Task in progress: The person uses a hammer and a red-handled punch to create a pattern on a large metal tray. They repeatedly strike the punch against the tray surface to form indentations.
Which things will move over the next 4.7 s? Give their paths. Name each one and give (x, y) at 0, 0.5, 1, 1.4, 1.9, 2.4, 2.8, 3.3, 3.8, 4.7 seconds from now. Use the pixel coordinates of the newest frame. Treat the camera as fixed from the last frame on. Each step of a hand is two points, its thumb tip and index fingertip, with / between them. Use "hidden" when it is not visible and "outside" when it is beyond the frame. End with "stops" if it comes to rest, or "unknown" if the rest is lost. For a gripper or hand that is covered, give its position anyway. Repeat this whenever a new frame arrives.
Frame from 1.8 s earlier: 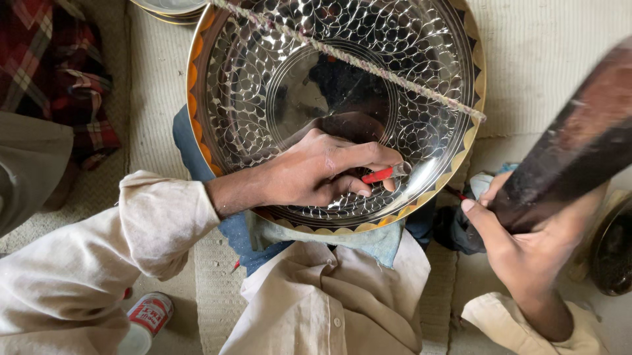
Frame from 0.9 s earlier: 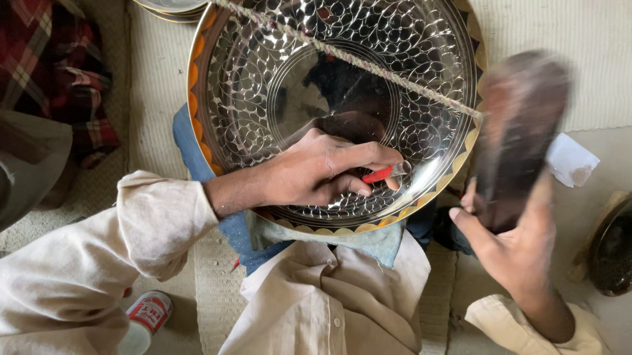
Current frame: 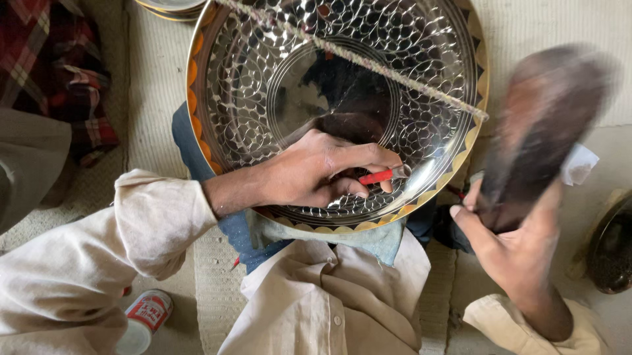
dark wooden mallet: (538, 138) (434, 157) (525, 124) (449, 162) (475, 168) (479, 189) (455, 185) (508, 186) (425, 169) (517, 134)
red-handled metal punch: (379, 177) (376, 175) (378, 175) (379, 177) (377, 177) (378, 182) (377, 184) (371, 168) (368, 169) (371, 164)
left hand: (358, 187)/(399, 162) (350, 186)/(398, 160) (366, 190)/(400, 159) (340, 184)/(396, 160) (353, 188)/(401, 161) (343, 187)/(397, 164) (347, 188)/(404, 172) (345, 174)/(383, 155) (343, 172)/(388, 149) (353, 175)/(389, 148)
right hand: (462, 202)/(529, 142) (474, 213)/(486, 164) (460, 197)/(510, 148) (467, 210)/(501, 162) (472, 213)/(512, 167) (471, 227)/(521, 182) (472, 226)/(503, 186) (481, 212)/(546, 197) (462, 213)/(468, 168) (468, 193)/(523, 149)

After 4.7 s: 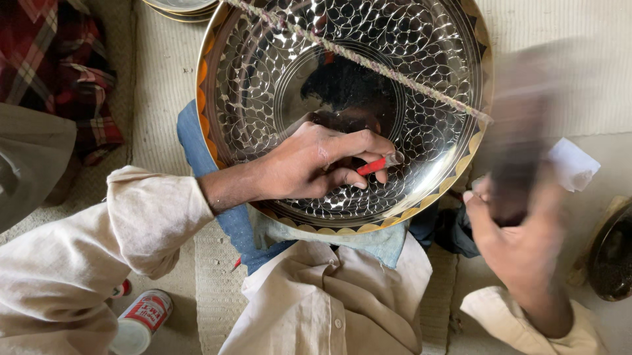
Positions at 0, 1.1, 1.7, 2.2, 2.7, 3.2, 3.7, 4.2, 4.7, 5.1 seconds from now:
dark wooden mallet: (519, 138) (508, 132) (459, 158) (483, 148) (559, 135) (437, 154) (428, 166) (449, 170) (527, 203) (556, 239)
red-handled metal punch: (374, 166) (376, 169) (376, 170) (376, 171) (376, 170) (373, 171) (373, 175) (375, 175) (374, 148) (381, 166)
left hand: (356, 176)/(393, 150) (362, 181)/(395, 151) (358, 181)/(395, 156) (357, 182)/(394, 157) (366, 187)/(394, 158) (360, 180)/(394, 155) (349, 179)/(397, 149) (352, 183)/(392, 163) (364, 168)/(386, 132) (365, 177)/(403, 150)
right hand: (470, 196)/(526, 152) (462, 201)/(497, 147) (460, 207)/(505, 147) (465, 203)/(514, 142) (468, 202)/(541, 153) (464, 207)/(487, 164) (461, 208)/(468, 158) (466, 218)/(495, 170) (436, 212)/(491, 193) (492, 229)/(608, 233)

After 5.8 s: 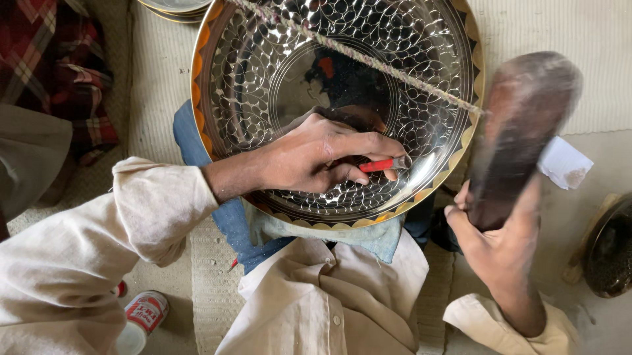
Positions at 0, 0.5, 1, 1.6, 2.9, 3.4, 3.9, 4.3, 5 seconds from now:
dark wooden mallet: (516, 140) (441, 161) (556, 201) (500, 129) (516, 134) (450, 165) (493, 183) (490, 162) (432, 164)
red-handled metal punch: (379, 165) (378, 162) (381, 160) (382, 159) (382, 163) (378, 158) (360, 169) (362, 170) (365, 172)
left hand: (356, 173)/(400, 148) (369, 177)/(406, 143) (370, 179)/(405, 143) (370, 175)/(405, 143) (369, 178)/(405, 146) (366, 169)/(405, 143) (359, 191)/(369, 141) (352, 192)/(367, 146) (358, 193)/(377, 148)
right hand: (450, 209)/(485, 168) (458, 206)/(486, 159) (488, 195)/(578, 164) (461, 191)/(490, 142) (461, 195)/(531, 136) (460, 201)/(491, 163) (431, 219)/(460, 200) (457, 219)/(489, 184) (467, 218)/(470, 151)

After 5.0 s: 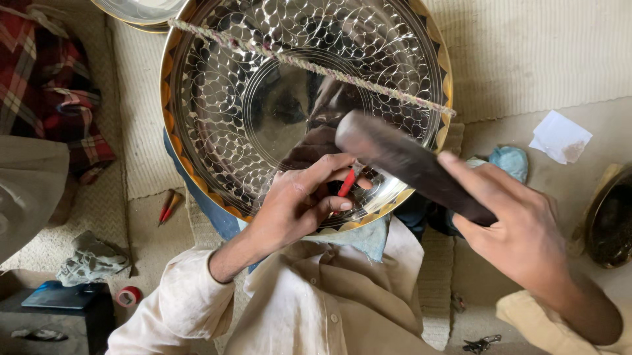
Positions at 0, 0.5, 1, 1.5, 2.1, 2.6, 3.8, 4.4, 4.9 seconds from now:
dark wooden mallet: (415, 166) (448, 144) (412, 176) (441, 161) (418, 177) (423, 175) (424, 162) (448, 137) (421, 165)
left hand: (344, 202)/(357, 158) (339, 200)/(361, 154) (344, 204)/(367, 163) (349, 206)/(363, 163) (352, 206)/(366, 163) (336, 197)/(357, 154) (356, 194)/(358, 158) (353, 193)/(361, 149) (360, 197)/(366, 154)
right hand: (453, 215)/(448, 153) (454, 217)/(457, 146) (460, 217)/(465, 147) (458, 218)/(462, 151) (461, 221)/(450, 160) (448, 223)/(454, 161) (475, 200)/(479, 124) (465, 206)/(470, 123) (473, 215)/(455, 143)

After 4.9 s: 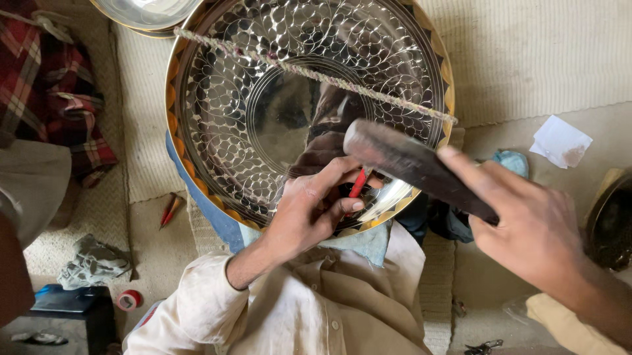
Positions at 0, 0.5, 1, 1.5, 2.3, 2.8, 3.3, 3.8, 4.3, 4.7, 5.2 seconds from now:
dark wooden mallet: (422, 169) (457, 146) (476, 135) (422, 174) (488, 134) (431, 156) (439, 139) (461, 118) (414, 154) (475, 111) (448, 142)
red-handled metal punch: (358, 182) (360, 183) (362, 184) (360, 187) (361, 187) (350, 184) (348, 179) (349, 178) (351, 180) (351, 180) (346, 178)
left hand: (360, 201)/(365, 159) (355, 201)/(364, 159) (358, 204)/(368, 161) (360, 204)/(371, 166) (359, 207)/(368, 166) (348, 201)/(352, 166) (348, 197)/(348, 159) (351, 195)/(351, 159) (353, 197)/(353, 158) (352, 198)/(354, 161) (345, 195)/(347, 156)
right hand: (474, 219)/(455, 147) (466, 213)/(482, 135) (461, 215)/(477, 136) (474, 217)/(477, 144) (470, 216)/(484, 142) (479, 203)/(466, 141) (460, 202)/(460, 117) (464, 203)/(464, 123) (458, 205)/(473, 120) (460, 204)/(464, 123) (469, 198)/(492, 130)

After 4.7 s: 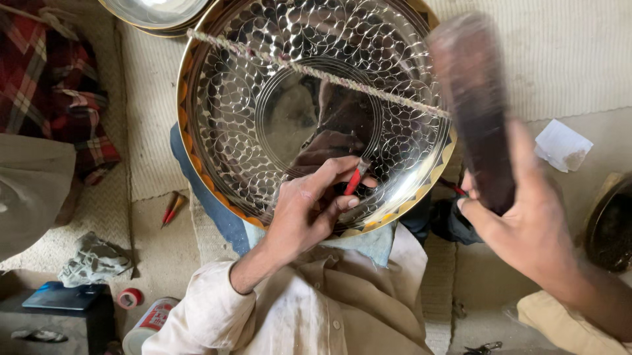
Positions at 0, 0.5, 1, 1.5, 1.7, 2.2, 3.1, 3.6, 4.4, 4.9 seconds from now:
dark wooden mallet: (477, 114) (450, 145) (435, 163) (501, 183) (545, 181) (432, 180) (427, 169) (480, 150) (426, 170) (433, 170)
red-handled metal punch: (354, 180) (349, 178) (336, 168) (364, 184) (368, 191) (369, 192) stops
left hand: (355, 199)/(357, 161) (348, 196)/(350, 157) (343, 185)/(343, 147) (362, 207)/(374, 167) (354, 204)/(379, 172) (366, 210)/(376, 182) (364, 210)/(382, 178) stops
right hand: (462, 206)/(466, 126) (470, 200)/(493, 133) (451, 219)/(477, 158) (429, 225)/(465, 199) (458, 223)/(498, 204) (469, 221)/(489, 185) (463, 209)/(488, 156) (457, 209)/(496, 151) (459, 215)/(487, 157) (465, 211)/(485, 155)

